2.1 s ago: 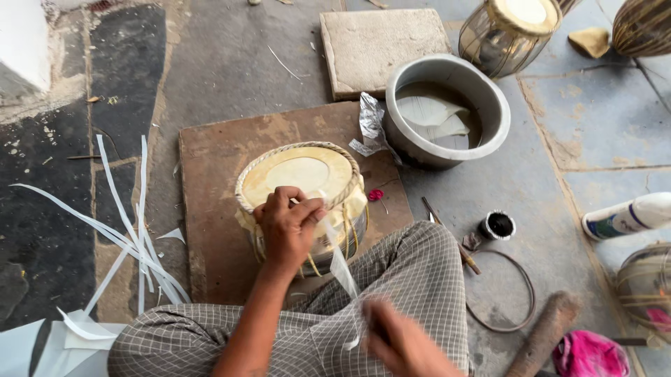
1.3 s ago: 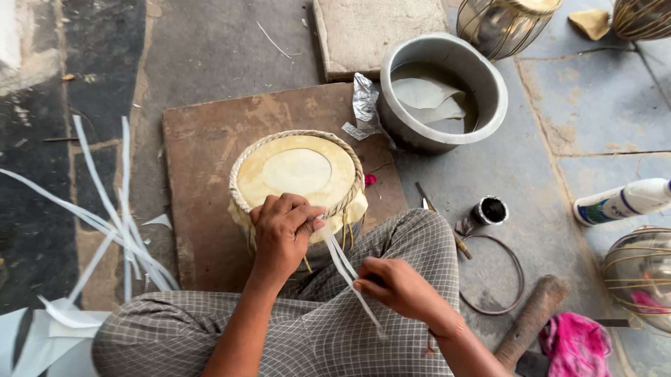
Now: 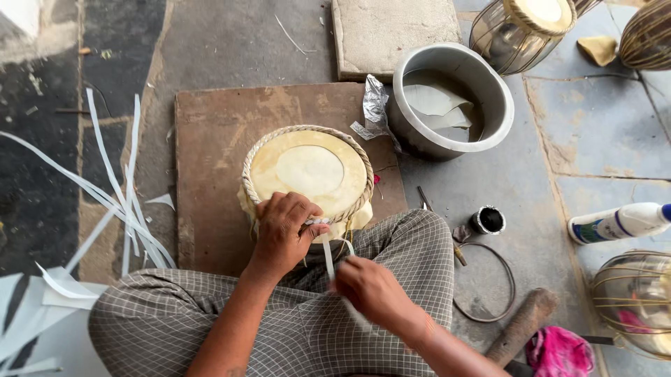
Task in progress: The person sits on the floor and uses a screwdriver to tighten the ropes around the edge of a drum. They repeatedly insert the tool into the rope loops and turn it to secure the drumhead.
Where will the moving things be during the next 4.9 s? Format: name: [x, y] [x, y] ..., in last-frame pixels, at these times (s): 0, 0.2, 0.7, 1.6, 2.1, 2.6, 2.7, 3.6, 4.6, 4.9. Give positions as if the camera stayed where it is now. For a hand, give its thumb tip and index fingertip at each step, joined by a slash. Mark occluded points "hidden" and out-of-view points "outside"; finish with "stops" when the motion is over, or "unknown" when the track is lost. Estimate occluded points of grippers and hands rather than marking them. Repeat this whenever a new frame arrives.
wooden-handled screwdriver: hidden outside [422, 255] [316, 120] [292, 147] [298, 183] stops
long white lacing strip: [330, 264] [337, 303] [337, 303] [337, 303] [337, 303] [324, 292] [323, 290] [308, 282] [312, 281] [304, 278]
short white lacing strip: [348, 247] [341, 278] stops
left hand: [332, 227]/[319, 213] [331, 230]/[315, 219] [327, 223]/[312, 236] [306, 199]/[305, 188] [298, 197]/[294, 190] [321, 276]/[315, 277] [318, 274]/[315, 279] [291, 264]/[304, 271] [304, 275]/[303, 271] [305, 272]/[310, 265]
right hand: [332, 287]/[339, 281] outside/[369, 363] [447, 238]/[421, 227] [323, 128]/[343, 99] [297, 148]/[304, 134] [337, 196]/[340, 201] [335, 245]/[329, 257] [340, 284]/[338, 292] [327, 226]/[338, 215] [279, 170]/[282, 140]

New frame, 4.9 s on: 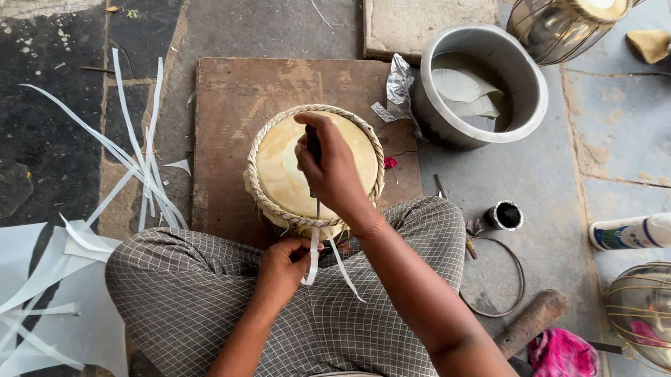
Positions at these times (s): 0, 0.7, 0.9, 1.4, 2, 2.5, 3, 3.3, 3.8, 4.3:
wooden-handled screwdriver: [313, 162] [316, 156] [317, 157] [346, 163] hidden hidden [342, 335] [342, 335] [342, 335] [312, 371]
long white lacing strip: [312, 262] [308, 266] [307, 267] [323, 243] [323, 243] [328, 240] [364, 185] [393, 212] [344, 224] [352, 162]
left hand: [315, 256]/[320, 250] [310, 251]/[312, 249] [317, 253]/[316, 249] [308, 224]/[330, 206] [323, 213]/[330, 193] [335, 220]/[330, 202] [343, 225]/[332, 209] [337, 220]/[330, 214] [336, 220]/[330, 218] [337, 234]/[330, 221]
right hand: [298, 148]/[304, 116] [298, 149]/[299, 122] [297, 148]/[301, 123] [349, 123]/[332, 119] [407, 148]/[375, 150] [339, 220]/[345, 209] [337, 221]/[336, 202] [347, 197]/[347, 200] [339, 194]/[343, 195] [327, 376]/[308, 359]

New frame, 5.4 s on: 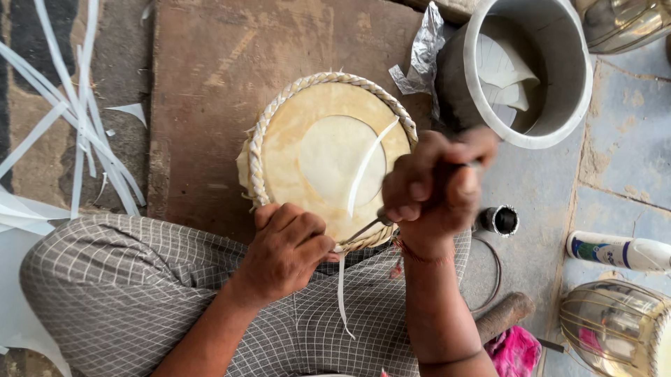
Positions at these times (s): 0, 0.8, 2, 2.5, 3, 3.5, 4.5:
wooden-handled screwdriver: [425, 194] [347, 197] [347, 197] [343, 200] [342, 201] [337, 179] hidden
short white lacing strip: [342, 298] [337, 315] [324, 287] [315, 271] [317, 276] [320, 274] hidden
left hand: [343, 260]/[331, 250] [328, 268]/[311, 264] [324, 265]/[324, 265] [310, 245]/[307, 246] [311, 250]/[310, 248] [315, 249]/[313, 249] [325, 240]/[327, 231]
right hand: [456, 161]/[452, 148] [342, 284]/[344, 273] [338, 281]/[342, 253] [361, 250]/[356, 246] [355, 252]/[352, 243] [322, 189]/[361, 126] [408, 330]/[349, 273]

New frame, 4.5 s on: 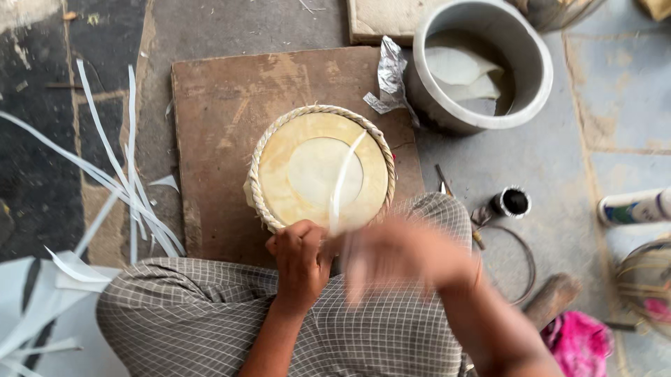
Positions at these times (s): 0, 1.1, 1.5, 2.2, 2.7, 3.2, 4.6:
wooden-handled screwdriver: hidden [369, 374] [369, 374] [362, 361] [422, 172] [391, 168] [412, 285]
short white lacing strip: hidden [370, 247] [370, 199] hidden hidden hidden hidden
left hand: [332, 240]/[327, 229] [346, 246]/[329, 228] [348, 245]/[333, 233] [347, 244]/[343, 232] [352, 248]/[350, 232] [348, 246]/[349, 232] [354, 249]/[350, 230]
right hand: [380, 268]/[332, 241] [334, 230]/[338, 226] [368, 186]/[371, 187] [373, 375]/[348, 347] [445, 148]/[462, 131] [419, 129]/[420, 119] [413, 304]/[406, 268]

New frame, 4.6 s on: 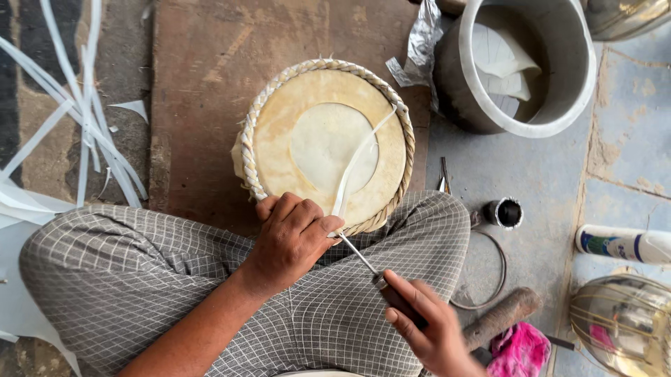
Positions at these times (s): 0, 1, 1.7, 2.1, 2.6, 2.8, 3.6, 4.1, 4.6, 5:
wooden-handled screwdriver: [393, 293] [340, 290] [366, 339] [366, 339] [366, 339] [366, 339] [346, 299] [377, 347] [353, 370] [353, 370]
long white lacing strip: [354, 159] [354, 159] [353, 248] [376, 244] [362, 261] [316, 220] [341, 286] [355, 321] [342, 232] [364, 272]
left hand: [340, 243]/[342, 224] [333, 186]/[328, 178] [334, 216]/[335, 211] [349, 245]/[340, 240] [367, 296]/[361, 291] [324, 225]/[308, 231] [341, 220]/[331, 221] [334, 218]/[329, 212] [325, 213]/[331, 201] [353, 219]/[339, 203]
right hand: [387, 309]/[388, 269] [326, 290]/[338, 251] [354, 256]/[340, 253] [374, 282]/[376, 266] [363, 285]/[371, 246] [366, 273]/[372, 244] [331, 293]/[345, 255] [382, 366]/[368, 336] [347, 231]/[352, 247] [418, 241]/[381, 258]

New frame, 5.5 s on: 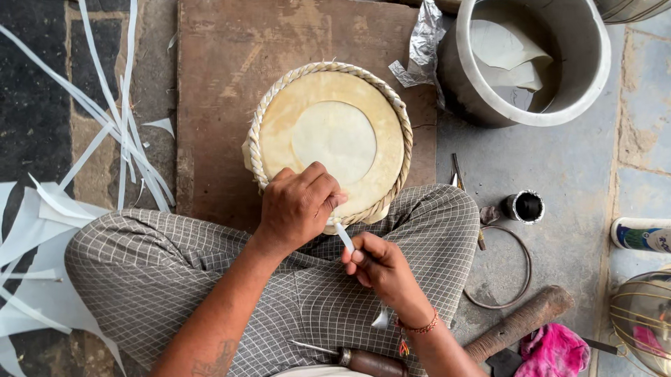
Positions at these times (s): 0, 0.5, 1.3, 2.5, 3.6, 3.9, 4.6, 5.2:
wooden-handled screwdriver: [364, 361] [359, 363] [436, 159] [425, 223] [365, 280] [361, 279] [361, 292] [361, 292]
long white lacing strip: [347, 240] [368, 259] [368, 259] [368, 259] [368, 259] [368, 259] [370, 250] [372, 243]
short white lacing strip: [348, 171] [348, 171] [348, 171] [348, 171] [348, 171] [356, 149] [363, 241] [351, 229]
left hand: [342, 197]/[332, 196] [341, 188]/[332, 163] [343, 225]/[337, 217] [347, 235]/[335, 223] [343, 226]/[337, 211] [360, 180]/[343, 165] [353, 242]/[349, 229] [351, 209]/[337, 212]
right hand: [351, 254]/[348, 262] [383, 370]/[379, 346] [492, 134]/[507, 108] [451, 237]/[479, 224] [370, 293]/[376, 259] [360, 293]/[372, 256] [385, 269]/[375, 257] [379, 252]/[376, 255]

